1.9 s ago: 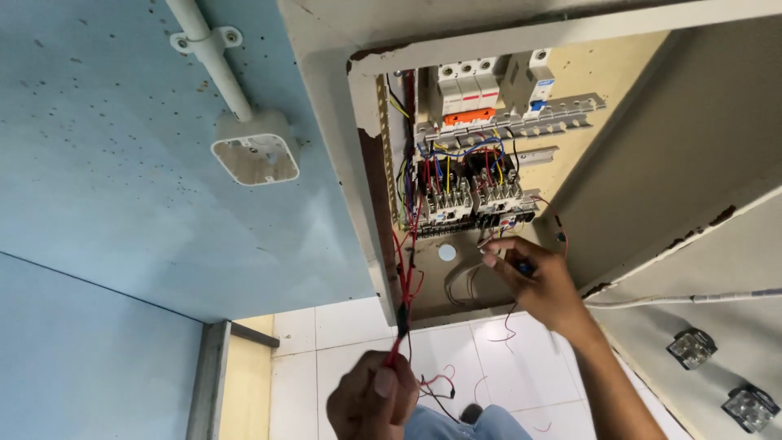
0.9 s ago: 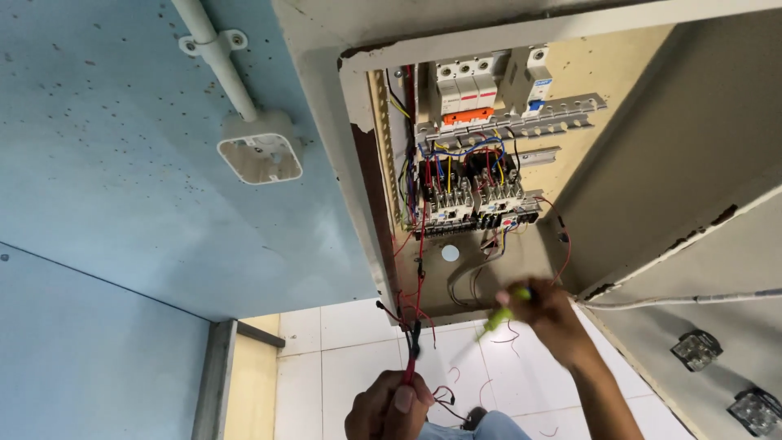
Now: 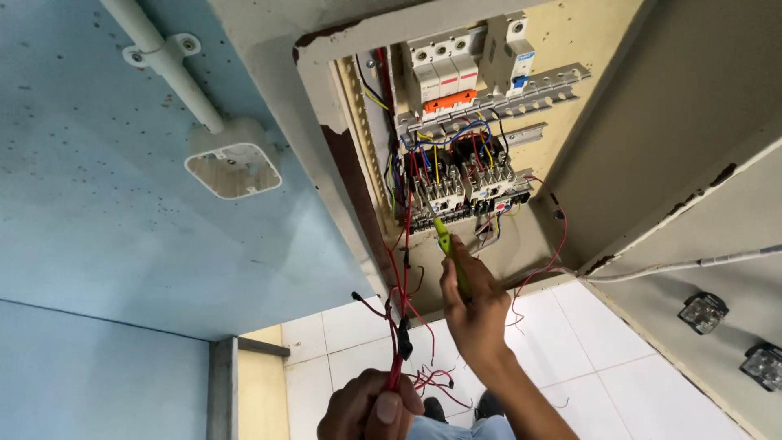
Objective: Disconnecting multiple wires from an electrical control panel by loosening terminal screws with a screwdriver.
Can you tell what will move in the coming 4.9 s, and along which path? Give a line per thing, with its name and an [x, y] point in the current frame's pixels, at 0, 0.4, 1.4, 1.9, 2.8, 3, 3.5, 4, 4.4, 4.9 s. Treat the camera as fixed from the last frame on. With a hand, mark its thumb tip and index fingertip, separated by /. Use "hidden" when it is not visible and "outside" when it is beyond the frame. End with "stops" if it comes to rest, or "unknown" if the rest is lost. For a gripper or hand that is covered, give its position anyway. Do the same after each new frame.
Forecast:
lime green screwdriver: [446, 242] [436, 227] [455, 247] [537, 312] [637, 409] [637, 413] [596, 396] [603, 395] [610, 397] [602, 398]
bundle of red wires with black tape: [402, 339] [406, 340] [423, 363] [454, 400] [493, 389] stops
left hand: [394, 390]/[421, 414] [382, 386]/[412, 412] [364, 389]/[394, 415] [441, 421]/[444, 427] [538, 390]/[535, 362] [482, 325]/[483, 294] [439, 325]/[444, 299] [425, 236]/[414, 224] [420, 217]/[423, 213] [421, 223]/[422, 211]
right hand: [447, 266]/[456, 240] [459, 263]/[432, 239] [434, 253]/[451, 247] [537, 296]/[556, 285] [616, 389]/[612, 384] [614, 392]/[611, 387] [574, 382]/[569, 378] [580, 380]/[577, 376] [588, 384]/[584, 380] [579, 381]/[577, 378]

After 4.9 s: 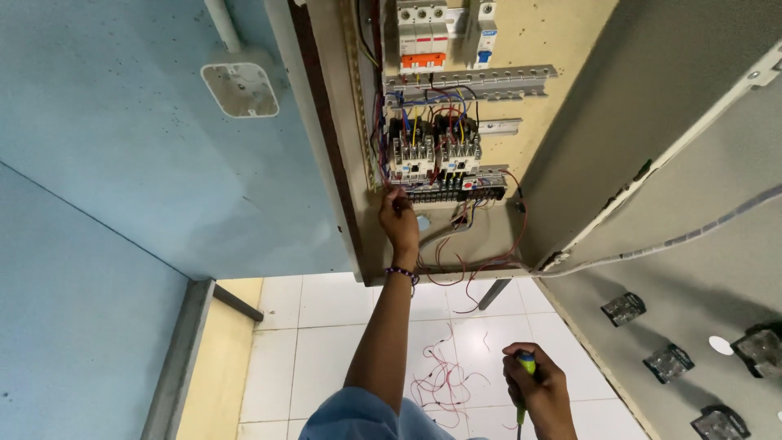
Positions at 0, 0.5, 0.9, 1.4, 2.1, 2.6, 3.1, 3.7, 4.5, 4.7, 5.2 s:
lime green screwdriver: [523, 376] [524, 374] [516, 370] [526, 331] [452, 191] [432, 189] [417, 177] [425, 192] [421, 178] [428, 189] [480, 191]
left hand: [402, 198]/[405, 188] [399, 199]/[385, 183] [400, 184]/[398, 172] [391, 181]/[388, 166] [414, 175]/[421, 172] [435, 172]/[442, 175] [415, 174]/[438, 171] [418, 177]/[436, 174] [419, 172]/[435, 175] [430, 172]/[442, 176] [481, 176]/[482, 183]
right hand: [507, 359]/[505, 356] [507, 360]/[506, 355] [510, 354]/[508, 338] [521, 339]/[546, 331] [446, 192]/[458, 183] [425, 186]/[438, 171] [400, 223]/[405, 196] [411, 210]/[435, 199] [410, 204]/[420, 184] [420, 205]/[427, 190] [483, 196]/[478, 191]

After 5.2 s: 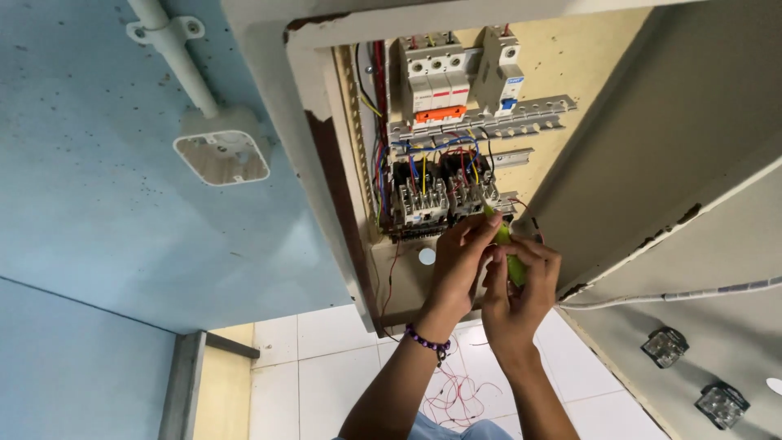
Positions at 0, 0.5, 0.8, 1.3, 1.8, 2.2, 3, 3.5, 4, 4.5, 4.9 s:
lime green screwdriver: [506, 244] [508, 236] [499, 233] [497, 235] [505, 222] [502, 223] [523, 262] [523, 273] [521, 307] [457, 276] [445, 272]
blue wire: [431, 147] [431, 147] [431, 147] [431, 147] [426, 145] [405, 162] [415, 147] [394, 198] [432, 327] [404, 375] [390, 370]
left hand: [496, 217]/[494, 218] [505, 208]/[503, 218] [493, 209]/[501, 214] [492, 217]/[497, 202] [460, 165]/[444, 140] [435, 180]/[436, 181] [419, 154]/[405, 143] [396, 209]/[404, 209] [438, 345]/[448, 355] [403, 397]/[419, 404] [392, 391]/[407, 391]
right hand: [509, 249]/[504, 245] [504, 240]/[514, 236] [484, 246]/[504, 229] [495, 247]/[514, 235] [514, 237]/[510, 228] [510, 235]/[504, 229] [538, 275]/[538, 272] [536, 279]/[537, 277] [532, 310]/[531, 303] [458, 281]/[460, 268] [445, 279]/[447, 265]

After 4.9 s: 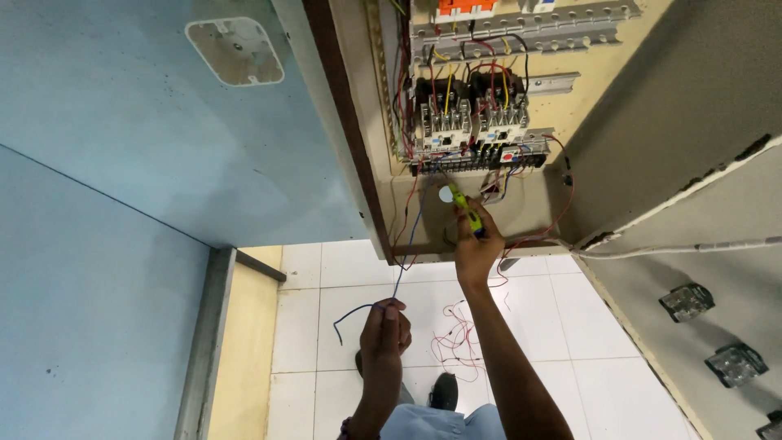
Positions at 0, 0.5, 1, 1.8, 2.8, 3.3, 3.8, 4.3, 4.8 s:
lime green screwdriver: [463, 205] [508, 255] [536, 211] [536, 198] [540, 194] [479, 225] [455, 200] [454, 208] [456, 208]
blue wire: [395, 291] [455, 197] [438, 173] [438, 170] [429, 166] [426, 192] [406, 214] [401, 180] [411, 158]
left hand: [394, 309]/[408, 312] [475, 205]/[479, 204] [482, 161]/[484, 161] [483, 161]/[481, 161] [469, 173]/[471, 168] [433, 198]/[444, 197] [426, 217]/[435, 219] [432, 162]/[413, 159] [422, 140]/[406, 118]
right hand: [462, 213]/[467, 199] [513, 259]/[501, 253] [533, 216]/[521, 226] [531, 207]/[522, 211] [536, 197]/[528, 195] [480, 237]/[475, 227] [454, 211]/[449, 199] [455, 222]/[449, 207] [455, 223]/[447, 212]

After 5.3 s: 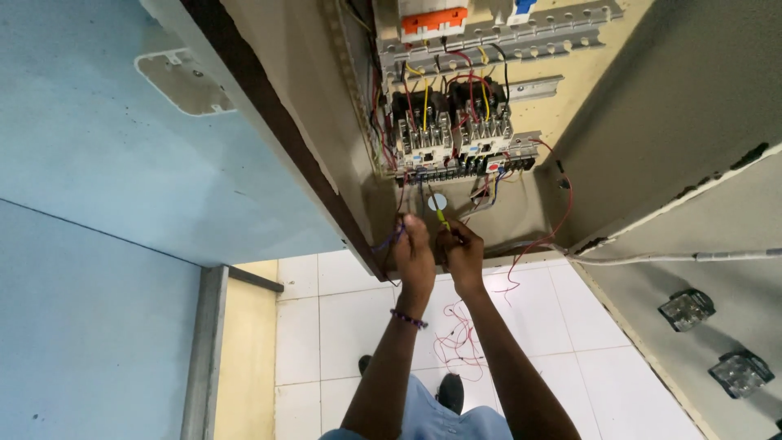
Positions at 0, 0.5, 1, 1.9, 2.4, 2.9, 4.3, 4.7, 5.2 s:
blue wire: [396, 233] [424, 250] [432, 259] [396, 248] [387, 238] [406, 224] [372, 368] [392, 393] [400, 388]
left hand: [415, 223]/[425, 232] [429, 245]/[436, 267] [438, 254]/[442, 270] [405, 240]/[416, 263] [395, 220]/[409, 251] [420, 202]/[434, 239] [371, 389]/[383, 412] [401, 388]/[405, 412] [414, 384]/[415, 398]
right hand: [442, 232]/[435, 222] [436, 225]/[431, 210] [434, 228]/[432, 213] [439, 228]/[434, 222] [442, 224]/[434, 223] [432, 221]/[437, 205] [435, 224]/[428, 222] [435, 226]/[433, 225] [432, 227]/[428, 231]

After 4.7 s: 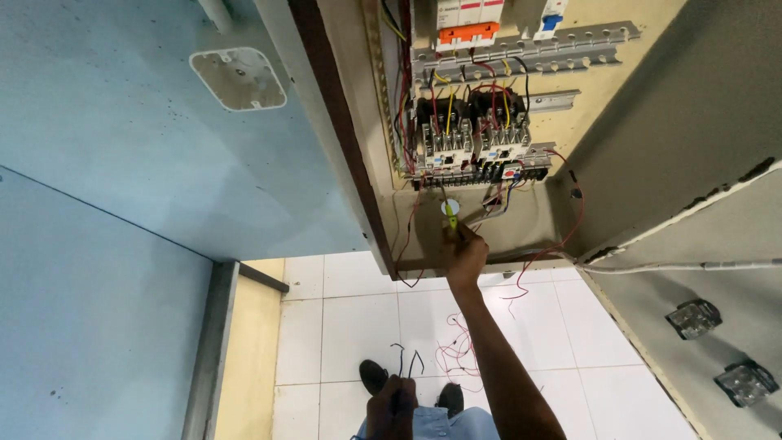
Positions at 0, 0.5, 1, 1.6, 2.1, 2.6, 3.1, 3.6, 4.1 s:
lime green screwdriver: [451, 219] [447, 219] [445, 237] [464, 249] [518, 319] [501, 298] [485, 206] [467, 200] [461, 186]
blue wire: [398, 385] [405, 383] [428, 369] hidden hidden hidden hidden hidden hidden
left hand: [407, 381]/[411, 404] [419, 379]/[420, 394] [442, 370]/[437, 382] [478, 369]/[481, 337] [437, 192]/[418, 164] [423, 172]/[425, 165] [431, 129]/[443, 122] [421, 151]/[444, 148] [420, 171]/[439, 146]
right hand: [447, 227]/[444, 226] [444, 228]/[439, 231] [447, 215]/[434, 225] [468, 234]/[451, 246] [517, 308]/[499, 313] [497, 311]/[496, 297] [480, 215]/[489, 204] [457, 197]/[463, 194] [448, 183]/[471, 198]

